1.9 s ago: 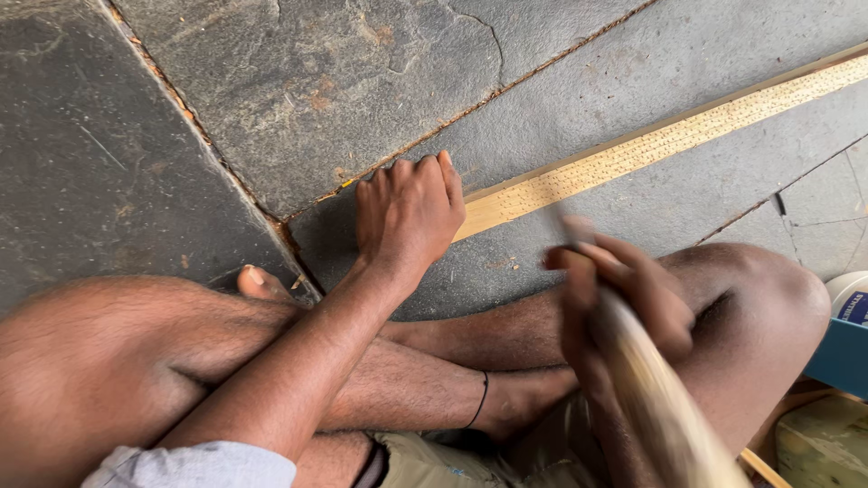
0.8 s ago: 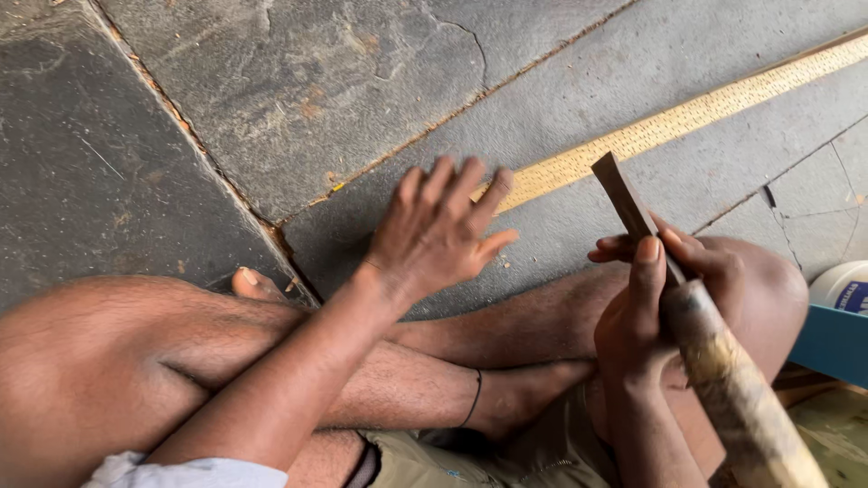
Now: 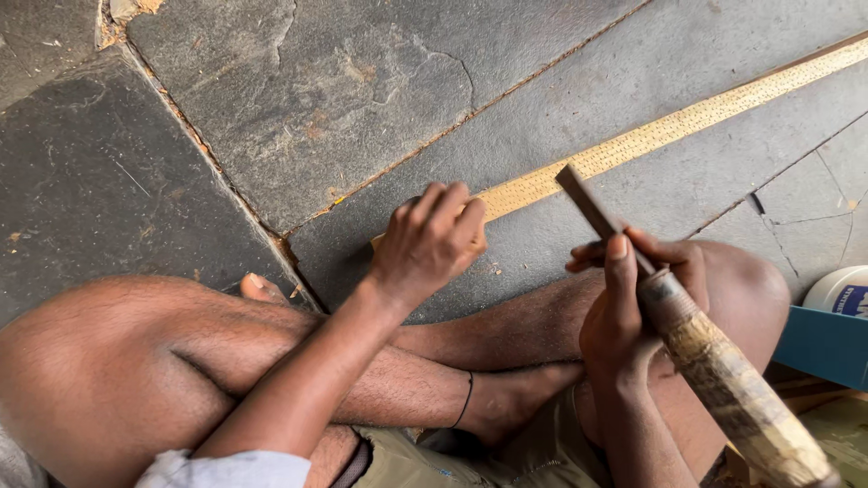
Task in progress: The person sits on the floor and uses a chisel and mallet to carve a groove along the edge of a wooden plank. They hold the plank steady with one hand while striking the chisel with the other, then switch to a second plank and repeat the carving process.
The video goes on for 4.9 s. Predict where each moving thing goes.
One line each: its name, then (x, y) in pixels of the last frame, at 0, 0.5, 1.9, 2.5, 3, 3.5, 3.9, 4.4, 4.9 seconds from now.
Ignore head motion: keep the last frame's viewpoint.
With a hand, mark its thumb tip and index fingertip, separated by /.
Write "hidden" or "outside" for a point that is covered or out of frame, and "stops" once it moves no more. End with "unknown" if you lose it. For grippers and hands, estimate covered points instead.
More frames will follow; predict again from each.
chisel with wooden handle: (681, 325) (686, 219) (575, 335) (557, 296) (520, 327) (523, 317) (527, 322) (544, 326) (556, 336)
long narrow wooden plank: (624, 146) (619, 143) (595, 156) (574, 149) (571, 157) stops
left hand: (479, 217)/(471, 202) (471, 241)/(467, 181) (413, 266)/(416, 223) (409, 270)/(433, 207) (407, 262)/(437, 199) (400, 264)/(442, 202) (404, 267)/(441, 206) (409, 263)/(435, 209) (411, 259)/(437, 206)
right hand: (627, 248)/(636, 249) (631, 201)/(631, 213) (523, 290)/(529, 267) (483, 255)/(497, 247) (466, 243)/(482, 258) (471, 246)/(486, 256) (479, 256)/(494, 260) (493, 248)/(512, 250) (489, 257)/(503, 258)

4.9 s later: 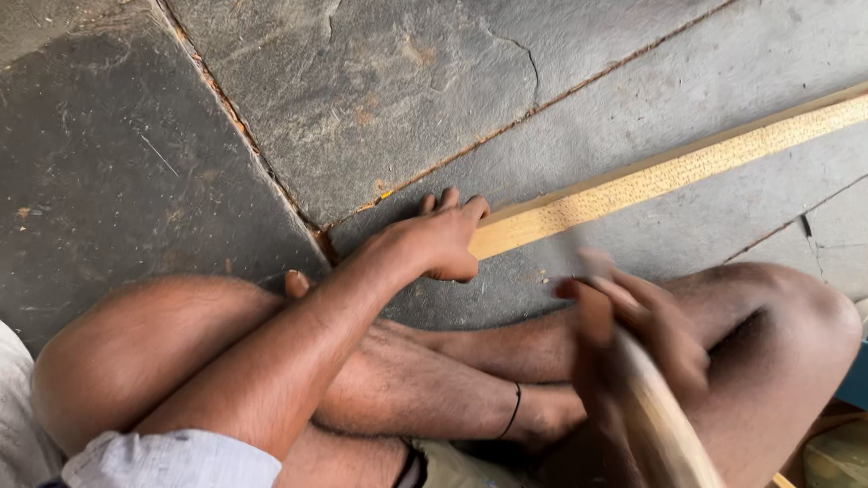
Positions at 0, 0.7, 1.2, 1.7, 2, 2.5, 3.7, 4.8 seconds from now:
chisel with wooden handle: (643, 380) (661, 405) (630, 376) (646, 381) (628, 368) (658, 381) (664, 394) (659, 393)
right hand: (565, 287)/(579, 289) (597, 292)/(612, 293) (561, 281)/(580, 285) (592, 297)/(605, 295) (572, 289)/(587, 292) (607, 277)/(630, 271) (610, 287)/(624, 279) (610, 285)/(630, 285)

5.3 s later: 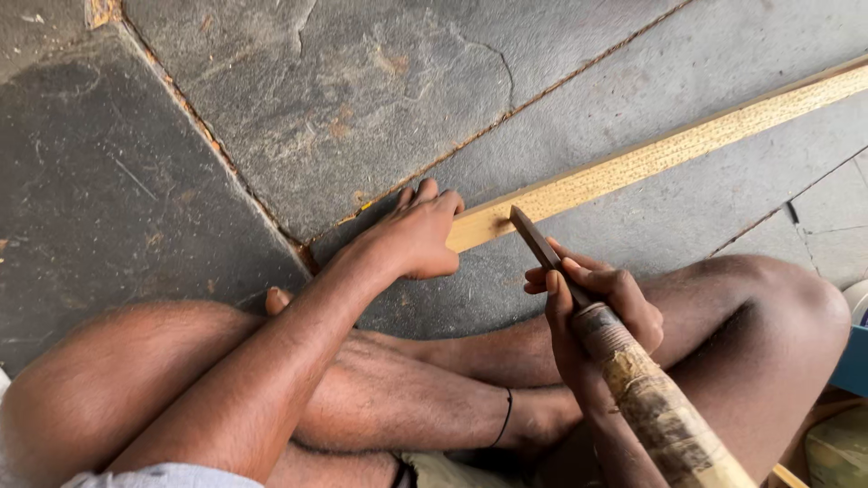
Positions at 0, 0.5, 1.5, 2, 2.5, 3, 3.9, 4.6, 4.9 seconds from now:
chisel with wooden handle: (618, 352) (654, 368) (630, 348) (672, 372) (714, 354) (820, 382) (669, 357) (614, 361) (656, 371)
long narrow wooden plank: (633, 163) (628, 161) (632, 159) (629, 159) (635, 160) (661, 173) (672, 160) (646, 168) (648, 161)
left hand: (432, 255)/(453, 211) (433, 255)/(454, 211) (430, 255)/(452, 206) (431, 253)/(451, 206) (444, 249)/(468, 171) (521, 226)/(524, 195) (476, 256)/(482, 228) (473, 263)/(488, 216) (472, 266)/(484, 218)
right hand: (558, 271)/(571, 271) (608, 270)/(626, 265) (573, 270)/(588, 269) (619, 274)/(630, 268) (658, 249)/(684, 248) (752, 263)/(786, 260) (580, 275)/(591, 279) (550, 261)/(560, 262) (576, 275)/(581, 266)

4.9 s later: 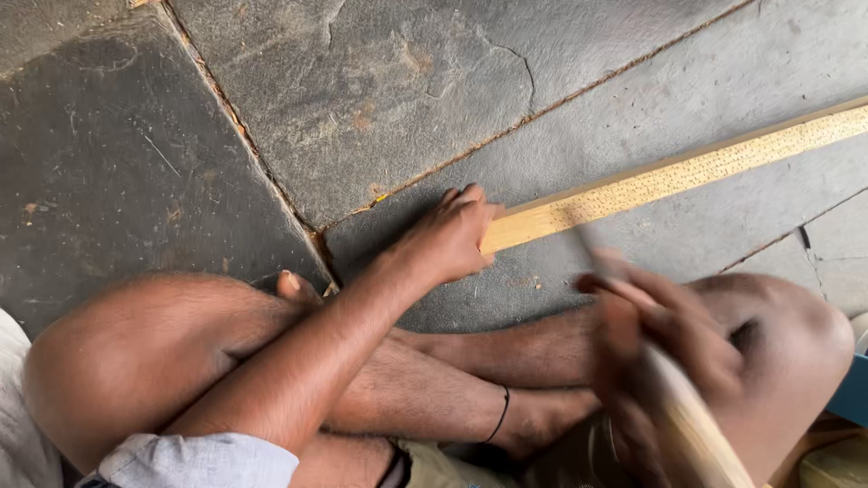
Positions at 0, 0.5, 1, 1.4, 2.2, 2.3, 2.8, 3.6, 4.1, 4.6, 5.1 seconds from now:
chisel with wooden handle: (667, 380) (631, 360) (667, 362) (650, 341) (676, 352) (691, 387) (634, 347) (630, 353) (655, 361) (682, 382) (640, 332)
left hand: (485, 269)/(499, 222) (487, 265)/(500, 218) (489, 261)/(501, 209) (488, 262)/(501, 212) (491, 257)/(502, 205) (491, 255)/(502, 204) (491, 257)/(500, 205) (485, 252)/(496, 204) stops
right hand: (594, 281)/(600, 273) (570, 274)/(583, 285) (597, 269)/(608, 270) (585, 270)/(598, 269) (610, 265)/(625, 269) (617, 266)/(630, 271) (577, 260)/(593, 266) (583, 272)/(600, 276) (599, 269)/(615, 270) (618, 270)/(626, 268) (587, 250)/(603, 256)

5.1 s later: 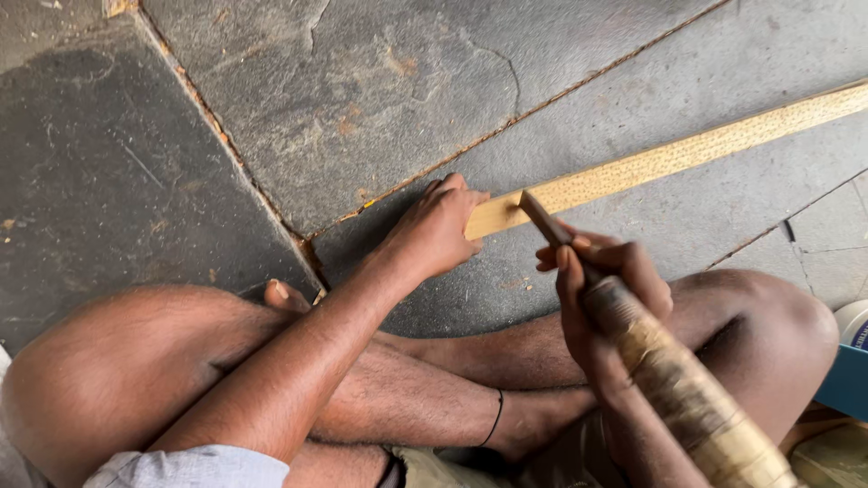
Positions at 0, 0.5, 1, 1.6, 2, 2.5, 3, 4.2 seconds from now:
chisel with wooden handle: (632, 328) (633, 327) (671, 343) (643, 331) (641, 334) (681, 366) (666, 361) (624, 333)
right hand: (576, 246)/(592, 252) (569, 243)/(588, 249) (601, 236)/(615, 240) (579, 243)/(596, 245) (587, 251)/(599, 255) (617, 264)/(624, 258) (609, 258)/(621, 266) (577, 244)/(583, 244)

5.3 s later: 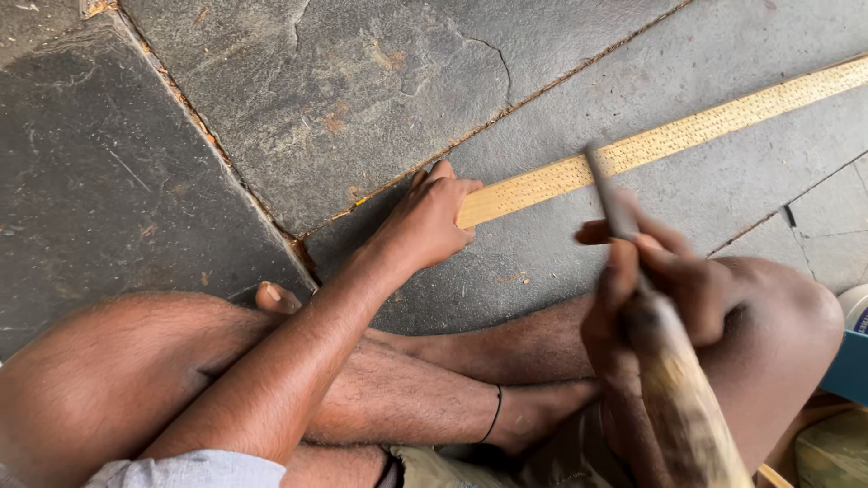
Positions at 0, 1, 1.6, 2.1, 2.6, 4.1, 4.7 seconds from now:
chisel with wooden handle: (663, 347) (671, 338) (744, 349) (672, 351) (647, 362) (626, 367) (622, 352)
long narrow wooden plank: (659, 141) (669, 133) (677, 137) (674, 147) (669, 150) (658, 153) (659, 153)
left hand: (468, 235)/(476, 185) (467, 224)/(479, 181) (469, 226)/(475, 189) (482, 240)/(482, 202) (480, 254)/(488, 201) (484, 252)/(494, 196) (485, 254)/(494, 195)
right hand: (601, 237)/(612, 234) (613, 244)/(623, 250) (696, 248)/(709, 247) (578, 264)/(592, 268) (561, 267)/(577, 283) (561, 265)/(575, 273) (551, 255)/(567, 261)

